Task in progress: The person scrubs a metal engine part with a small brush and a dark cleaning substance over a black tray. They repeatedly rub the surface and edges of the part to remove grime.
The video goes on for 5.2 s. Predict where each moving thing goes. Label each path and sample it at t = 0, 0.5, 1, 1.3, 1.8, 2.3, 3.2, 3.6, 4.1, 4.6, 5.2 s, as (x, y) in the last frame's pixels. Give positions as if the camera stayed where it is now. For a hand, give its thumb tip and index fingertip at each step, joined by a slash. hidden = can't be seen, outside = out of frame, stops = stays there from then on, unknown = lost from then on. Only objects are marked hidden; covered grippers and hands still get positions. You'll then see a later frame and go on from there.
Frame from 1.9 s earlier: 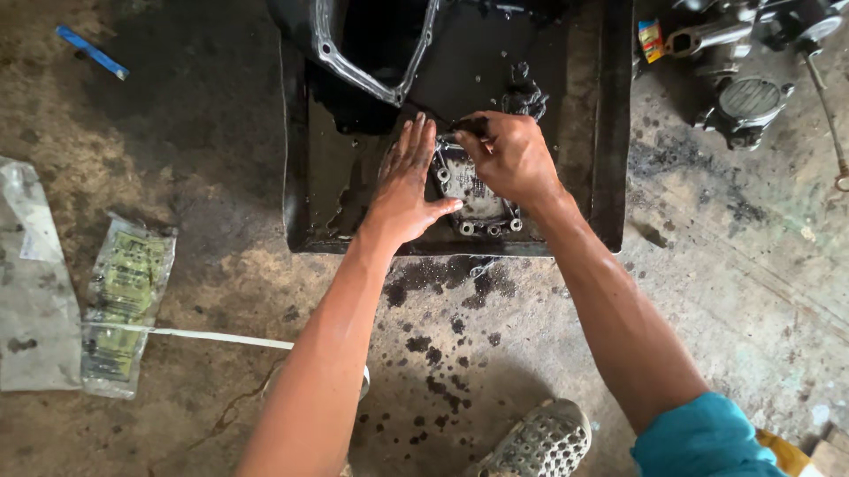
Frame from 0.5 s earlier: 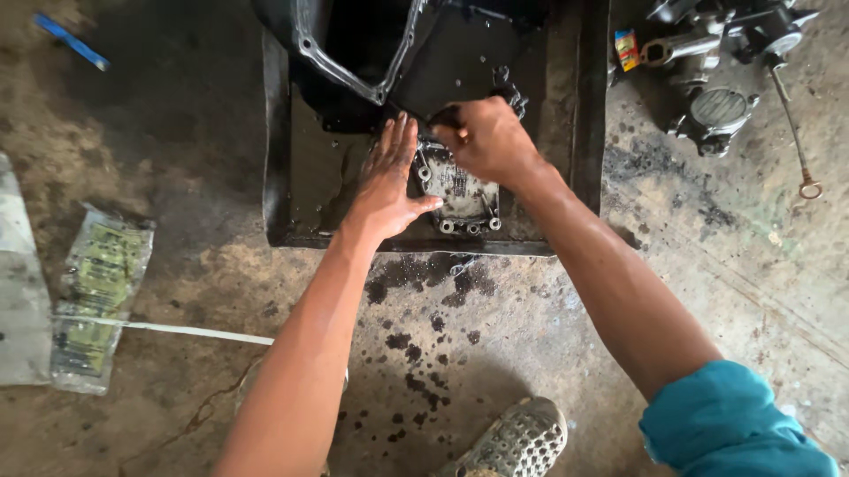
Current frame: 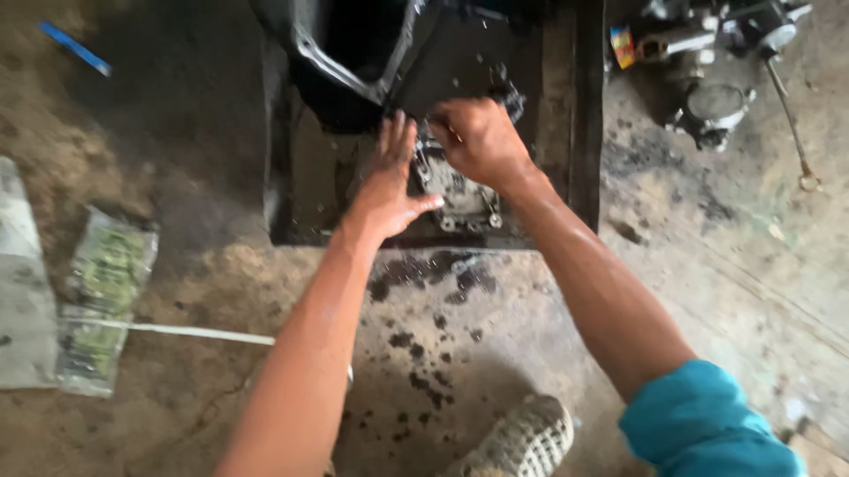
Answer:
small dark brush: (442, 125) (427, 115) (456, 124) (448, 128) (495, 127) (447, 137) (440, 138) (430, 140) stops
right hand: (436, 127)/(435, 119) (436, 116)/(421, 109) (463, 124)/(453, 123) (444, 135)/(436, 125) (480, 141)/(482, 130) (432, 140)/(436, 132) (427, 152)/(429, 109) (436, 143)/(439, 142) (446, 154)/(447, 149) (427, 157)/(444, 151) (427, 151)/(431, 146)

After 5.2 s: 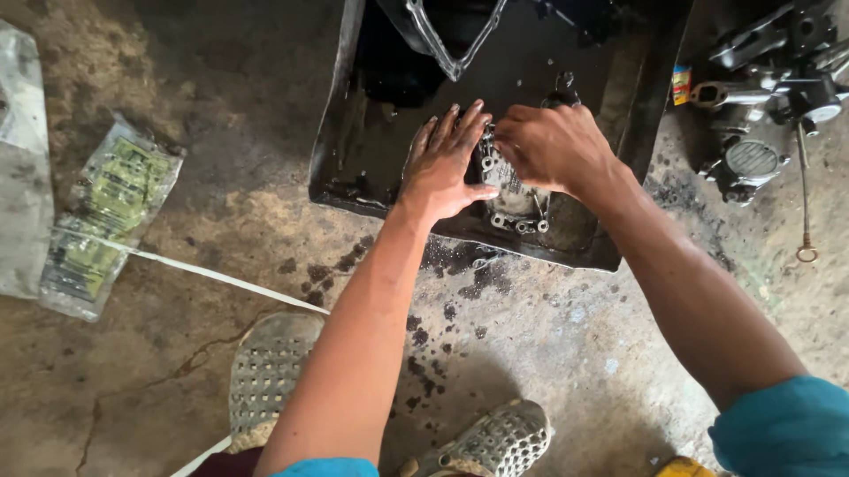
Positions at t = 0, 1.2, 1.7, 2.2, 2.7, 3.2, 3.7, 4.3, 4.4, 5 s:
small dark brush: (495, 138) (509, 179) (504, 178) (507, 168) (498, 167) (511, 146) (501, 137) (504, 160) (504, 144) (518, 146)
left hand: (496, 196)/(484, 111) (492, 198)/(486, 113) (489, 185)/(487, 109) (490, 195)/(492, 110) (478, 189)/(489, 110) (495, 194)/(488, 110) (498, 199)/(486, 113) (496, 198)/(487, 114) (494, 194)/(485, 112) (498, 193)/(465, 101)
right hand: (497, 146)/(499, 141) (495, 177)/(514, 147) (493, 171)/(505, 148) (495, 162)/(505, 143) (491, 166)/(501, 146) (512, 156)/(510, 140) (503, 147)/(512, 147) (509, 145)/(498, 148) (502, 148)/(503, 148) (509, 146)/(512, 141)

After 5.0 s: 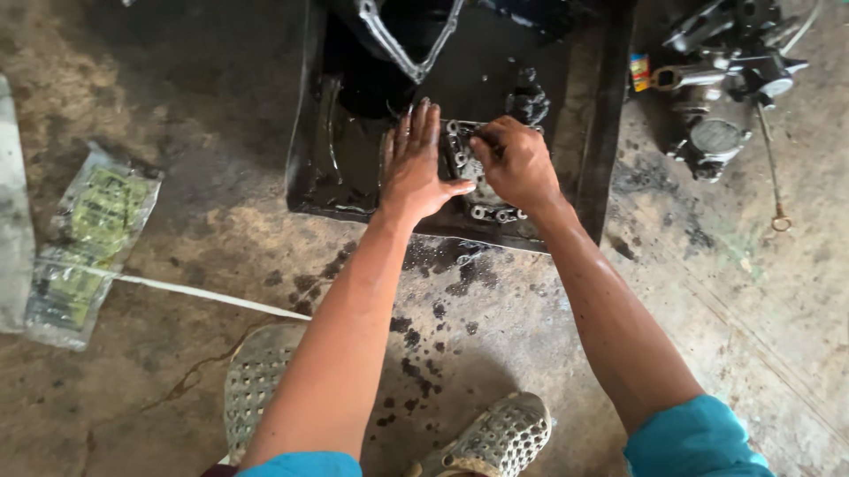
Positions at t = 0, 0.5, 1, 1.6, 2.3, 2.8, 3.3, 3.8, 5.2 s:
small dark brush: (483, 140) (483, 134) (486, 130) (482, 131) (504, 137) (495, 130) (488, 129) (485, 130) (473, 147)

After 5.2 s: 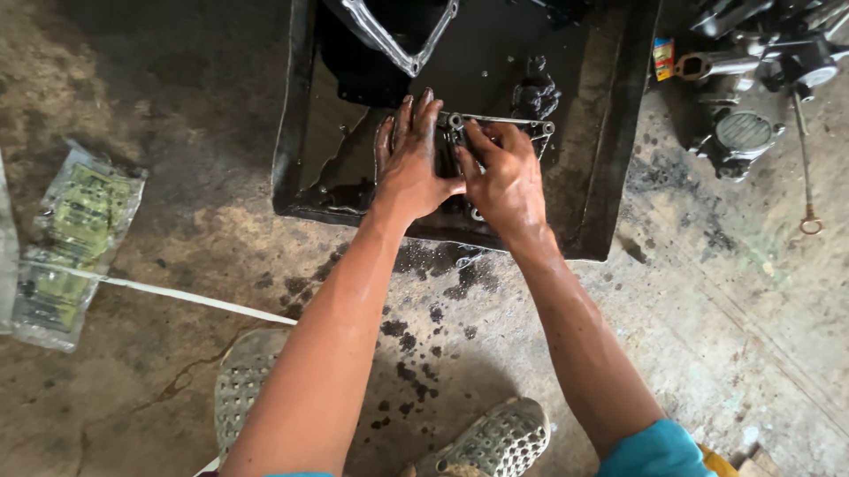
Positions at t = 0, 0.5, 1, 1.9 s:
small dark brush: (471, 148) (467, 148) (463, 142) (454, 143)

